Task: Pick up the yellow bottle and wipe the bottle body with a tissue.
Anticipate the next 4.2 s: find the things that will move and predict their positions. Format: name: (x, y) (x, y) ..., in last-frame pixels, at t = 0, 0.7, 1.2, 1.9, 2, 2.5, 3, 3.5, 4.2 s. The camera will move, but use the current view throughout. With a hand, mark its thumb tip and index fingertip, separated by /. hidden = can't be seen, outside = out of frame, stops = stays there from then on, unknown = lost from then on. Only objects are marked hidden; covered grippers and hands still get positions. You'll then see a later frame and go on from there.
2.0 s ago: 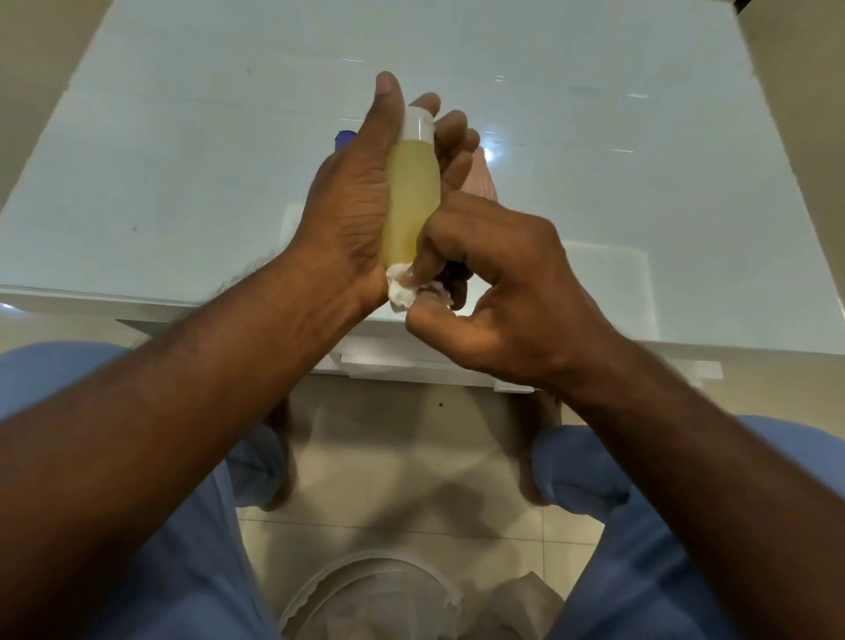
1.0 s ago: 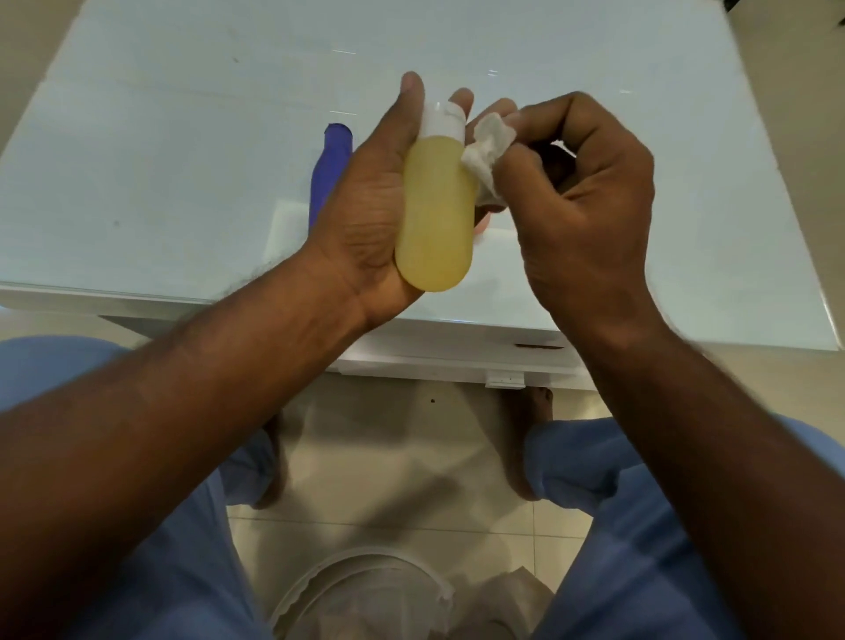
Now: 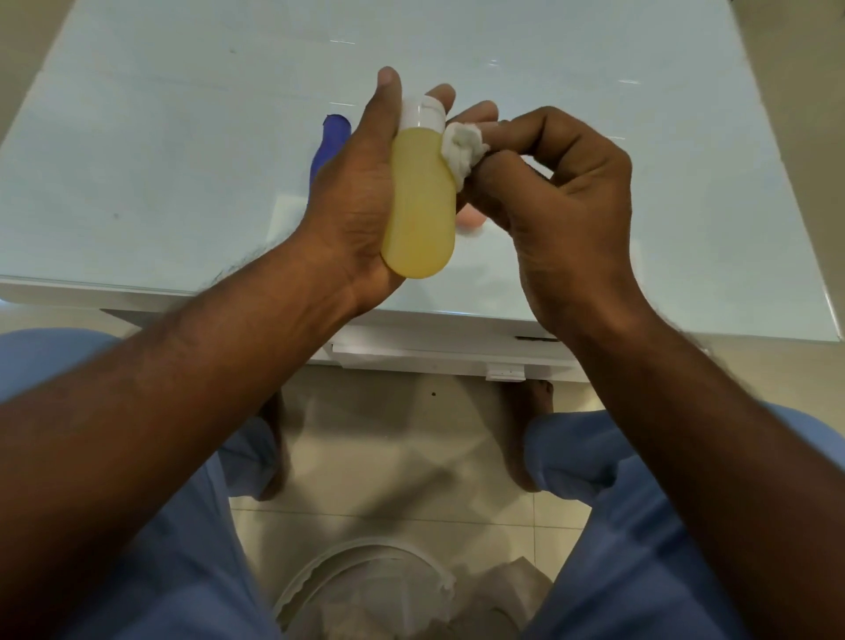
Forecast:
yellow bottle with white cap: (421, 189) (446, 197) (396, 164) (420, 181) (413, 169) (411, 171) (417, 181) (379, 171) (401, 172)
crumpled white tissue: (461, 150) (475, 124) (421, 206) (455, 161) (448, 173) (452, 169) (460, 147) (428, 199) (399, 213)
left hand: (386, 94)/(450, 107) (421, 99)/(454, 111) (363, 67)/(410, 80) (392, 82)/(443, 99) (383, 75)/(434, 89) (383, 75)/(432, 90) (389, 85)/(442, 105) (334, 86)/(389, 89) (389, 75)/(419, 97)
right hand: (483, 166)/(473, 161) (473, 153)/(479, 135) (422, 214)/(431, 216) (457, 184)/(465, 205) (450, 184)/(461, 211) (455, 185)/(463, 207) (460, 174)/(467, 190) (431, 221)/(440, 247) (411, 241)/(431, 246)

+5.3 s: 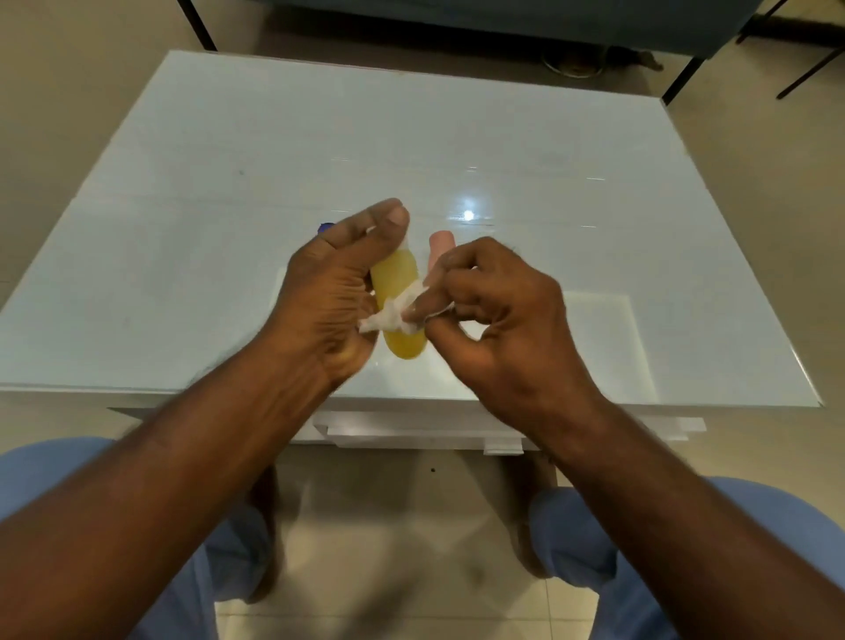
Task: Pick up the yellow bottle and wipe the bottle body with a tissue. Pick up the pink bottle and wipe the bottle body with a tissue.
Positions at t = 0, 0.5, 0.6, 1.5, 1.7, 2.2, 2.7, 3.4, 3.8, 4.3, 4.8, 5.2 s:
yellow bottle with white cap: (399, 293) (377, 279) (376, 279) (404, 296) (357, 277) (400, 300) (399, 292) (393, 268) stops
pink bottle: (441, 257) (441, 257) (441, 257) (441, 257) (441, 257) (441, 257) (441, 257) (441, 257) (441, 257) (469, 324) (466, 326) (448, 301)
crumpled white tissue: (397, 310) (395, 333) (396, 338) (429, 261) (391, 317) (413, 357) (418, 380) (486, 319) (482, 269) (485, 307) (495, 302) (489, 258)
left hand: (404, 222)/(402, 216) (371, 205)/(366, 211) (367, 207)/(373, 214) (348, 227)/(388, 225) (307, 212)/(352, 212) (413, 275)/(372, 249) (422, 312)/(403, 252) (441, 313)/(429, 238) (458, 315)/(455, 236) (470, 345)/(447, 267) (477, 355)/(453, 273) (464, 280)/(448, 260)
right hand: (427, 311)/(419, 311) (428, 321)/(408, 322) (435, 317)/(409, 326) (439, 273)/(431, 262) (402, 318)/(400, 319) (421, 357)/(420, 360) (423, 361)/(430, 367) (491, 306)/(493, 308) (496, 269)/(488, 278) (496, 308)/(488, 325) (502, 307)/(493, 312) (505, 264)/(489, 264)

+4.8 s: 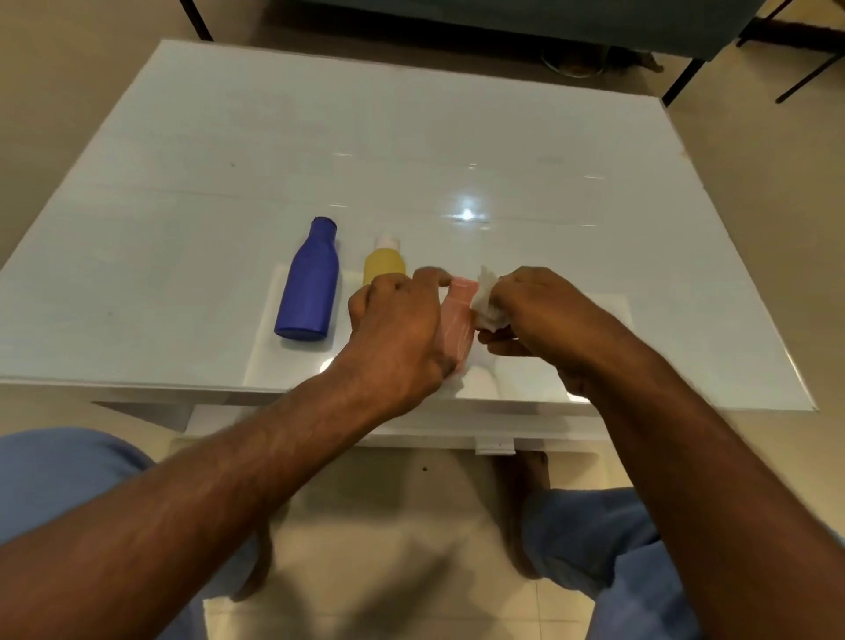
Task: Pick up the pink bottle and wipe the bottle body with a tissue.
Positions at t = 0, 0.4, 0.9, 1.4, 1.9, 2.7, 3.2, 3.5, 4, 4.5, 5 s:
pink bottle: (456, 325) (435, 308) (418, 320) (381, 313) (406, 332) (404, 338) (395, 588) (419, 455) (386, 379) (380, 363) (362, 348)
crumpled white tissue: (486, 301) (480, 256) (463, 247) (407, 314) (460, 245) (432, 245) (448, 304) (437, 198) (421, 301) (428, 289) (373, 357)
left hand: (467, 354)/(445, 271) (454, 277)/(439, 257) (416, 237)/(449, 253) (368, 228)/(416, 256) (418, 229)/(449, 246) (387, 220)/(433, 231) (361, 259)/(434, 251) (346, 164)/(456, 191) (380, 282)/(422, 295) (392, 266)/(427, 274) (361, 251)/(409, 271)
right hand: (493, 306)/(484, 310) (496, 262)/(480, 262) (475, 249)/(473, 213) (406, 320)/(404, 304) (489, 255)/(473, 231) (439, 256)/(438, 233) (454, 312)/(457, 268) (437, 180)/(433, 156) (424, 319)/(423, 287) (434, 310)/(434, 276) (382, 369)/(376, 349)

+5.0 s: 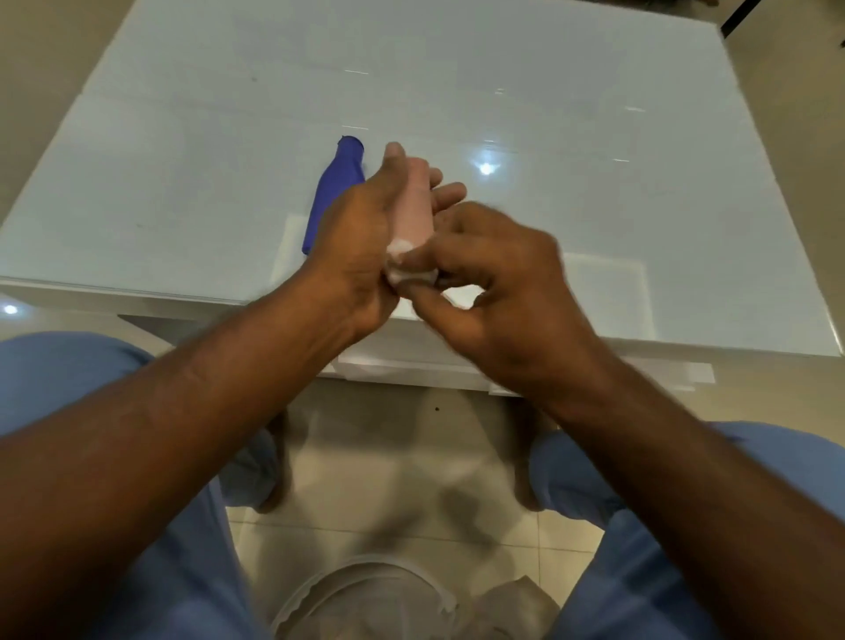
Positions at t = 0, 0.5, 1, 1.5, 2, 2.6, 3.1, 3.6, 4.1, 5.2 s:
pink bottle: (413, 220) (416, 219) (416, 232) (415, 242) (413, 218) (426, 239) (439, 255) (447, 250) (448, 265) (454, 274)
crumpled white tissue: (407, 265) (414, 253) (451, 190) (437, 210) (413, 283) (457, 207) (475, 205) (462, 199) (457, 220) (482, 212)
left hand: (398, 154)/(445, 181) (403, 155)/(440, 184) (403, 155)/(429, 172) (408, 164)/(448, 182) (412, 157)/(457, 183) (423, 160)/(449, 156) (473, 172)/(490, 173) (429, 154)/(473, 176) (438, 171)/(479, 198) (452, 183)/(488, 196)
right hand: (414, 278)/(410, 257) (421, 262)/(416, 251) (457, 212)/(460, 188) (444, 233)/(442, 213) (410, 286)/(409, 276) (457, 231)/(462, 223) (495, 194)/(488, 189) (479, 209)/(469, 197) (463, 230)/(464, 202) (480, 224)/(481, 214)

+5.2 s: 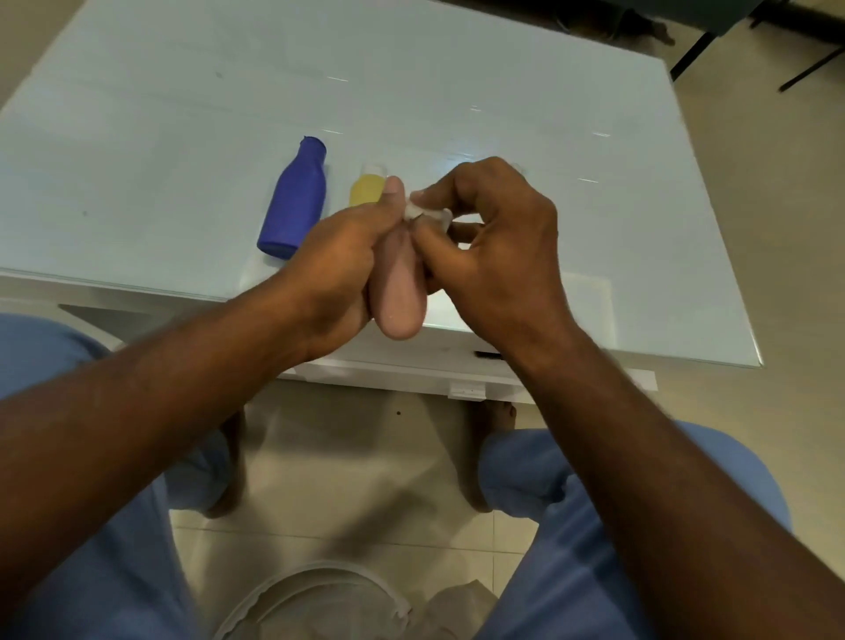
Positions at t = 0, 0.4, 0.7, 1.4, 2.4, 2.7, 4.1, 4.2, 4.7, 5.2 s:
pink bottle: (399, 273) (398, 275) (375, 251) (355, 236) (356, 223) (368, 234) (358, 216) (348, 210) (373, 242) (373, 244)
crumpled white tissue: (428, 215) (422, 223) (405, 253) (391, 266) (378, 239) (393, 218) (391, 235) (360, 264) (386, 223) (376, 243)
left hand: (398, 186)/(432, 200) (385, 191)/(418, 198) (374, 172)/(410, 182) (334, 160)/(375, 189) (332, 134)/(373, 168) (338, 142)/(378, 173) (309, 134)/(358, 156) (302, 129)/(349, 152) (333, 148)/(385, 177) (351, 176)/(393, 174)
right hand: (426, 227)/(426, 217) (421, 232)/(415, 222) (395, 262)/(377, 256) (376, 272)/(361, 267) (379, 248)/(377, 217) (397, 231)/(394, 216) (400, 238)/(389, 220) (376, 263)/(362, 244) (409, 227)/(393, 201) (384, 249)/(373, 231)

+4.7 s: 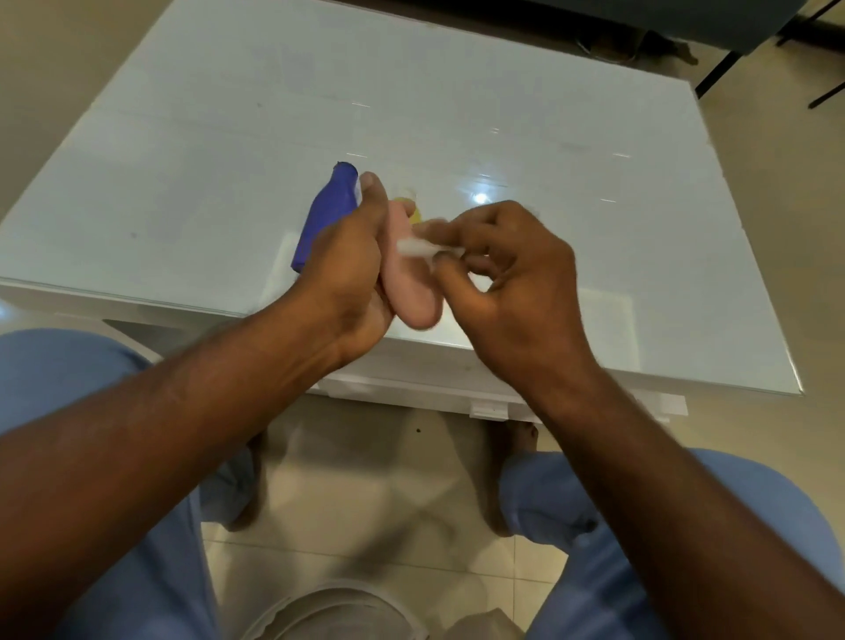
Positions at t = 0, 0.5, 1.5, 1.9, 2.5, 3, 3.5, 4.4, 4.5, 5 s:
pink bottle: (408, 265) (408, 267) (391, 269) (408, 306) (389, 295) (399, 239) (423, 266) (387, 238) (389, 230) (399, 252)
crumpled white tissue: (422, 248) (412, 267) (442, 246) (442, 237) (407, 272) (440, 226) (435, 227) (389, 302) (405, 271) (429, 230)
left hand: (374, 178)/(421, 203) (388, 203)/(429, 201) (390, 179)/(440, 239) (400, 170)/(472, 268) (374, 172)/(436, 257) (365, 148)/(429, 193) (413, 189)/(430, 204) (359, 156)/(413, 190) (359, 151)/(415, 186) (398, 143)/(427, 187)
right hand: (444, 252)/(429, 227) (420, 273)/(410, 256) (463, 241)/(451, 231) (466, 234)/(455, 226) (412, 286)/(405, 279) (457, 231)/(458, 223) (440, 239)/(443, 232) (399, 302)/(403, 297) (419, 271)/(423, 269) (444, 251)/(446, 245)

